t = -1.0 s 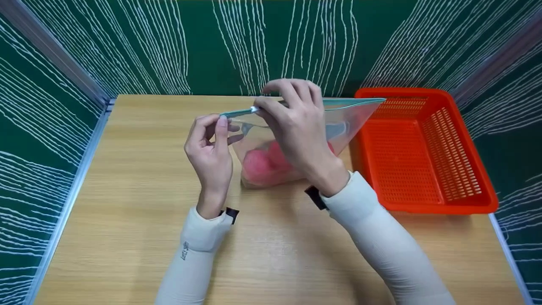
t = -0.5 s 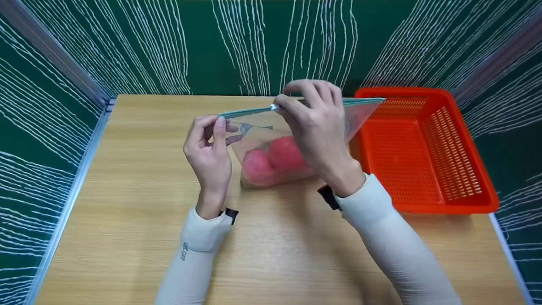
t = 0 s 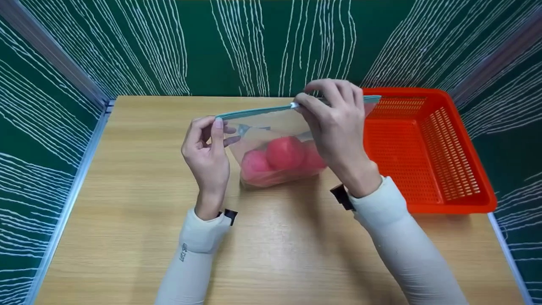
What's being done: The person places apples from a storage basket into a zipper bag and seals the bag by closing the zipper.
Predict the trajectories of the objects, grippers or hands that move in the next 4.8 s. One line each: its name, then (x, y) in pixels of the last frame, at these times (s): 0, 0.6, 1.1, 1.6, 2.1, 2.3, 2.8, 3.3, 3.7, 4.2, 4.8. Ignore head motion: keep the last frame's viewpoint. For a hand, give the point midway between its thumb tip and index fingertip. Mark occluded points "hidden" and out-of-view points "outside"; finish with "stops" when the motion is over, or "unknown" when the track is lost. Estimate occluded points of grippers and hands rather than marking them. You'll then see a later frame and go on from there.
clear zipper bag of red apples: (285, 147) (286, 146) (285, 147) (285, 147) (285, 147) (285, 147) (285, 148) (285, 151) (285, 155) (285, 174) (284, 195)
left hand: (233, 119) (229, 119) (229, 119) (228, 119) (227, 120) (227, 120) (226, 121) (227, 122) (230, 128) (233, 153) (236, 191)
right hand: (305, 99) (330, 97) (347, 95) (360, 94) (369, 95) (373, 96) (377, 98) (380, 105) (385, 122) (389, 169) (368, 209)

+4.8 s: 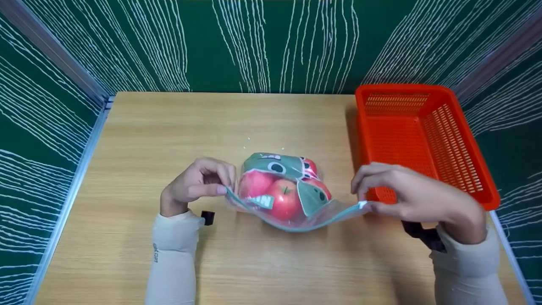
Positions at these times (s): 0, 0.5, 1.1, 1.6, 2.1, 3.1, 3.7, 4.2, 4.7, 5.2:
clear zipper bag of red apples: (286, 193) (282, 211) (279, 228) (279, 228) (279, 228) (279, 222) (281, 209) (282, 199) (281, 189) hidden
left hand: (238, 190) (248, 219) (259, 198) (255, 155) (259, 157) (256, 154) (253, 145) (252, 137) (253, 129) unknown
right hand: (371, 207) (345, 230) (328, 195) (331, 172) (328, 171) (330, 163) (330, 149) (326, 138) (325, 132) unknown

